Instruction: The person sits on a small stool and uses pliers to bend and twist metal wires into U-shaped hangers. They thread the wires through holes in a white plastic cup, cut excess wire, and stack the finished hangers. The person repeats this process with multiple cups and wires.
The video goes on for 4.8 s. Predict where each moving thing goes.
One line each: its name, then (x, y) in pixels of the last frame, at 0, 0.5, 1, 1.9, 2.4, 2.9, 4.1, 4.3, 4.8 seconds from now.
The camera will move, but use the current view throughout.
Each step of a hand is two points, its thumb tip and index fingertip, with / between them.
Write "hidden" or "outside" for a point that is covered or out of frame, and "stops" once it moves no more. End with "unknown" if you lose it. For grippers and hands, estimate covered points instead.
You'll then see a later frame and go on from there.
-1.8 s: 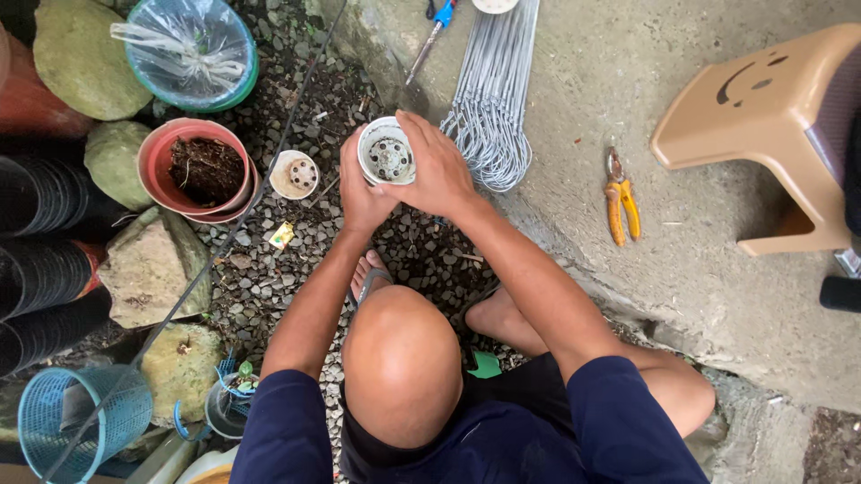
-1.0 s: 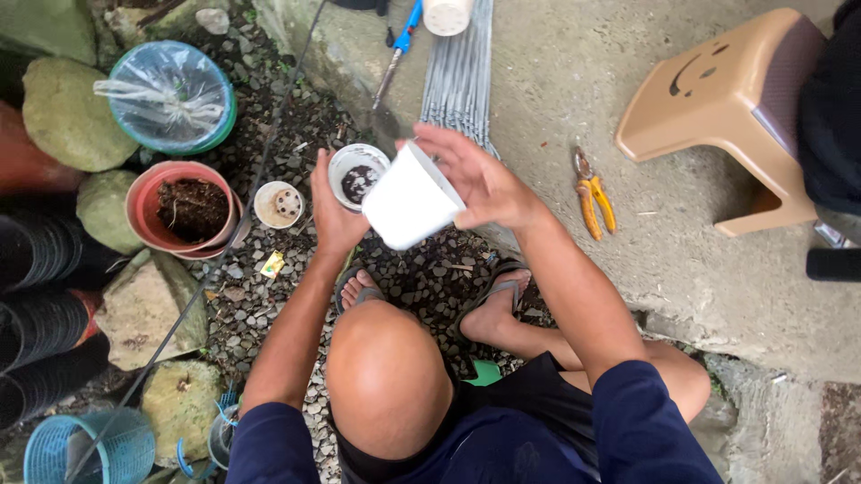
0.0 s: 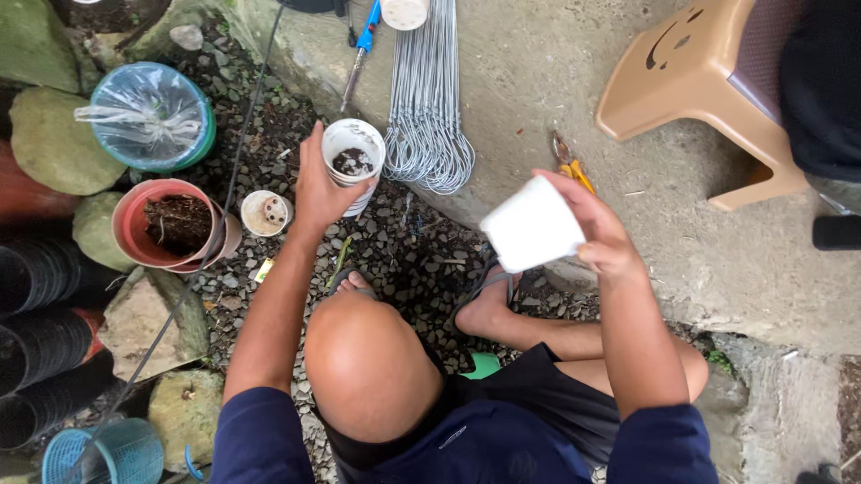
white plastic cup: (533, 226) (538, 213) (531, 167) (539, 165) stops
white cup with wire hanger attached: (404, 12) (404, 12) (404, 12) (404, 12) (404, 12) (404, 12) (404, 12) (404, 12) (420, 0)
left hand: (369, 183)/(314, 122) (367, 165)/(315, 110) (370, 169)/(343, 118) (444, 290)/(432, 243) (441, 293)/(429, 241) (444, 288)/(432, 236) (431, 249)/(413, 209) (429, 246)/(406, 212) (446, 232)/(431, 189)
right hand: (581, 253)/(541, 174) (541, 239)/(564, 183) (508, 194)/(566, 138) (421, 194)/(423, 181) (407, 184)/(408, 173) (442, 152)/(456, 153) (423, 173)/(435, 174) (415, 148)/(435, 154) (398, 17)/(457, 7)

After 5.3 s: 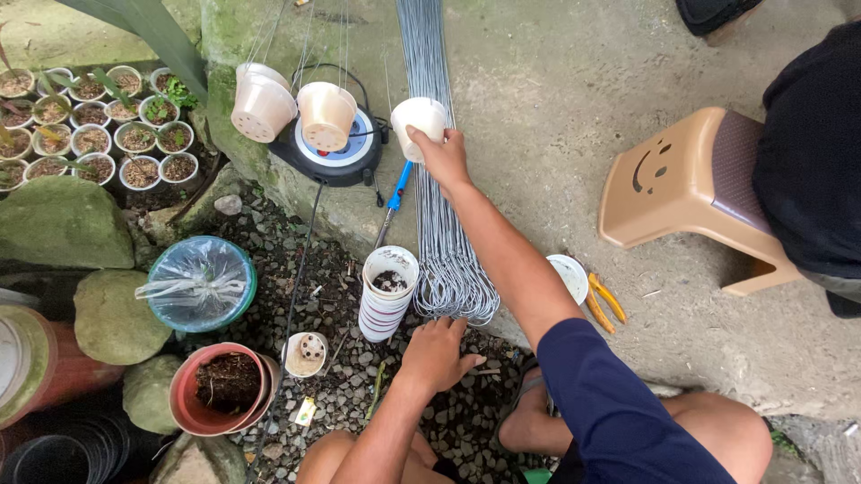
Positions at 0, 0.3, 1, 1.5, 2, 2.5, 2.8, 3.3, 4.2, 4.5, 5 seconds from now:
white cup with wire hanger attached: (420, 128) (413, 123) (412, 150) stops
three-legged wire hanger with hook: hidden hidden hidden hidden hidden hidden (456, 346) (467, 431) outside outside (554, 475)
left hand: (480, 359)/(461, 315) (477, 364)/(461, 320) (479, 381)/(460, 339) (477, 395)/(451, 367) (476, 401)/(456, 365) (472, 405)/(452, 369) (438, 379)/(435, 357) (449, 405)/(460, 364) outside outside outside
right hand: (410, 125)/(438, 128) (405, 126)/(433, 132) (463, 293)/(468, 273) (437, 315)/(444, 306) (420, 312)/(422, 307) (447, 330)/(451, 321) (465, 407)/(471, 398) outside outside/(540, 482) outside (512, 465)/(493, 457)

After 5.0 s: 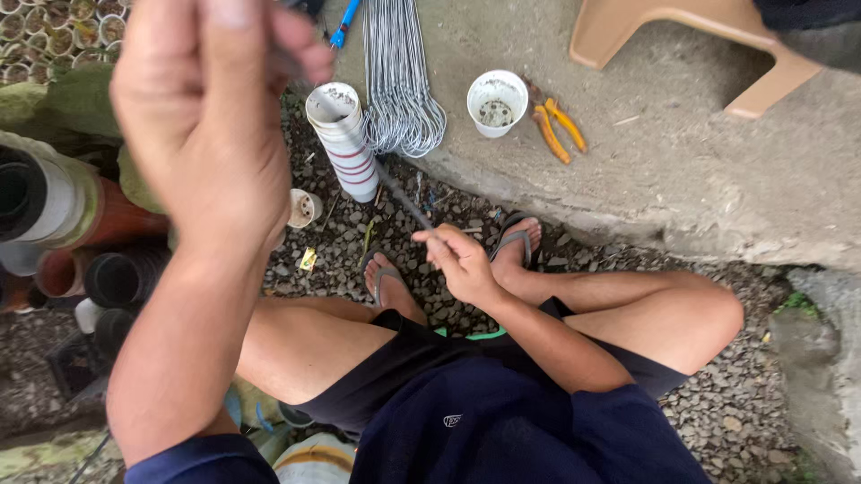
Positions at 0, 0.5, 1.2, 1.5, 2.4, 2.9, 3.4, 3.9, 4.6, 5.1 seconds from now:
white plastic cup: (496, 104) (496, 104) hidden hidden (503, 92) (467, 88) stops
three-legged wire hanger with hook: (397, 192) (334, 133) (314, 30) (319, 106) (344, 146) (372, 137) (347, 155) (338, 163) (338, 166) (328, 164)
left hand: (199, 31)/(245, 36) (271, 50)/(282, 6) (327, 69)/(337, 42) (306, 79)/(327, 51) (318, 117)/(331, 110) (331, 100)/(360, 62) (283, 111)/(275, 64) (297, 136)/(275, 79) (307, 141)/(306, 96) (295, 131)/(278, 80)
right hand: (429, 244)/(414, 238) (489, 143)/(499, 123) outside (771, 153)/(787, 149) (510, 123)/(523, 96) (399, 187)/(389, 184) (404, 198)/(387, 182) (384, 200)/(381, 191) (368, 196)/(376, 189) (368, 181)/(371, 179)

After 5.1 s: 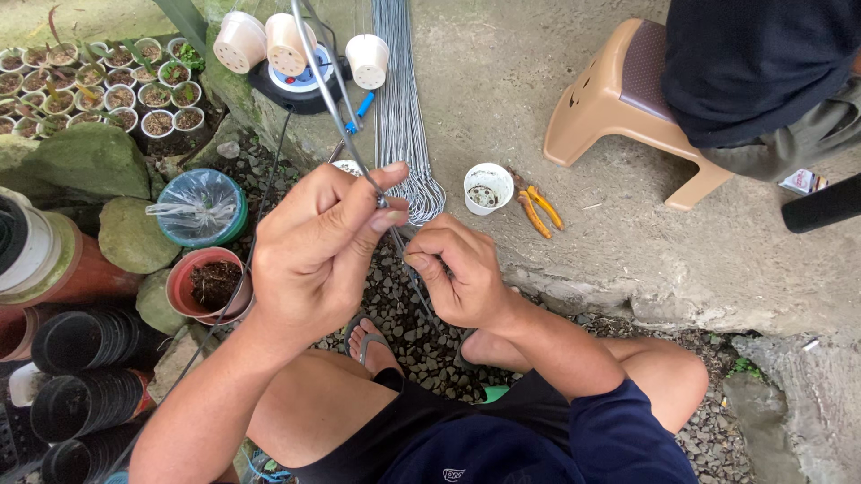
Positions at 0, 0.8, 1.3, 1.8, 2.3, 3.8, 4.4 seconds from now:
left hand: (388, 211)/(399, 179) (389, 224)/(376, 195) (402, 229)/(394, 190) (392, 212)/(391, 192) (385, 207)/(382, 187) (393, 197)/(391, 181) (385, 196)/(373, 174)
right hand: (412, 252)/(414, 250) (398, 277)/(421, 253) (400, 255)/(406, 244) (397, 250)/(407, 246) (399, 261)/(411, 255) (406, 272)/(422, 249) (402, 255)/(414, 250)

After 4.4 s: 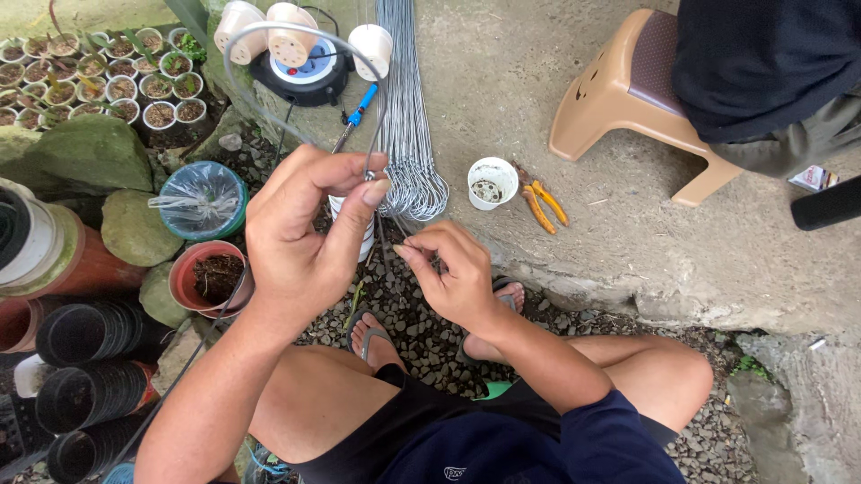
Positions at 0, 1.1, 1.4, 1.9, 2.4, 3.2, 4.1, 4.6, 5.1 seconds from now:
white plastic cup: (491, 183) (491, 183) (491, 183) (491, 183) (491, 183) (549, 193) (625, 226) stops
three-legged wire hanger with hook: (387, 219) (354, 203) (373, 193) (418, 224) (417, 184) (392, 190) (467, 210) (477, 226) (483, 223)
left hand: (381, 189)/(369, 166) (323, 144)/(316, 130) (320, 87)/(318, 52) (414, 185)/(418, 115) (409, 174)/(409, 119) (389, 178)/(385, 128) (479, 176)/(484, 142) (480, 263)/(480, 260) (474, 269)/(452, 246)
right hand: (401, 249)/(413, 244) (415, 293)/(412, 284) (432, 322)/(429, 312) (433, 292)/(424, 281) (439, 287)/(432, 270) (546, 226)/(548, 220) (504, 350)/(497, 344) (503, 319)/(490, 315) (496, 283)/(485, 279)

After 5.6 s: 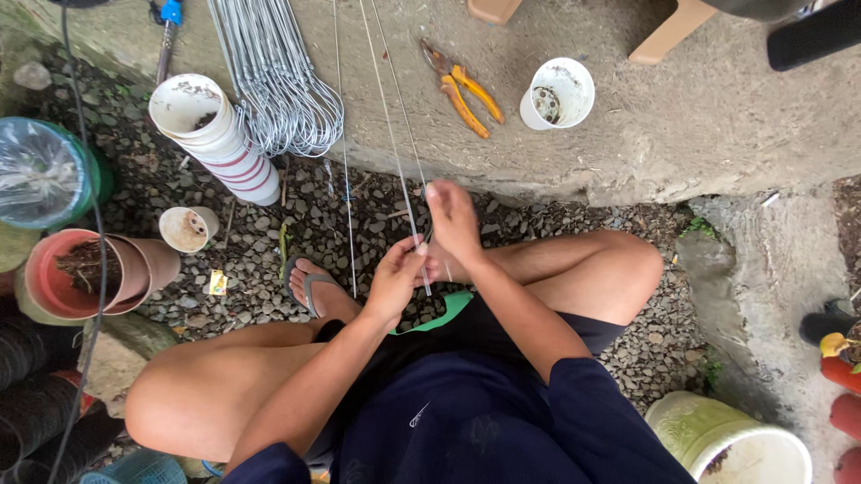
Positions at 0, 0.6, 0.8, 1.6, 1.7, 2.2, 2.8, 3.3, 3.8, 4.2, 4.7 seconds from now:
three-legged wire hanger with hook: (393, 141) (381, 197) (385, 206) (399, 240) stops
orange-handled pliers: (459, 86) (445, 110) (447, 136) (444, 291) (444, 292) (442, 295) (442, 296) (451, 303) (446, 302) (436, 284) (444, 291)
left hand: (423, 249)/(424, 239) (394, 279)/(410, 273) (399, 290)/(415, 290) (411, 308)/(423, 309) (411, 308)/(422, 309) (413, 310)/(423, 311) (413, 311)/(423, 313) (415, 308)/(423, 316) (417, 314)/(425, 319) (413, 309)/(422, 314) (414, 314)/(420, 307)
right hand: (429, 190)/(434, 185) (448, 117)/(467, 93) (469, 147)/(479, 131) (488, 334)/(475, 318) (489, 335)/(484, 318) (490, 336)/(480, 318) (489, 335)/(482, 318) (492, 344)/(483, 317) (491, 322)/(478, 299) (484, 296)/(474, 271) (480, 331)/(475, 313)

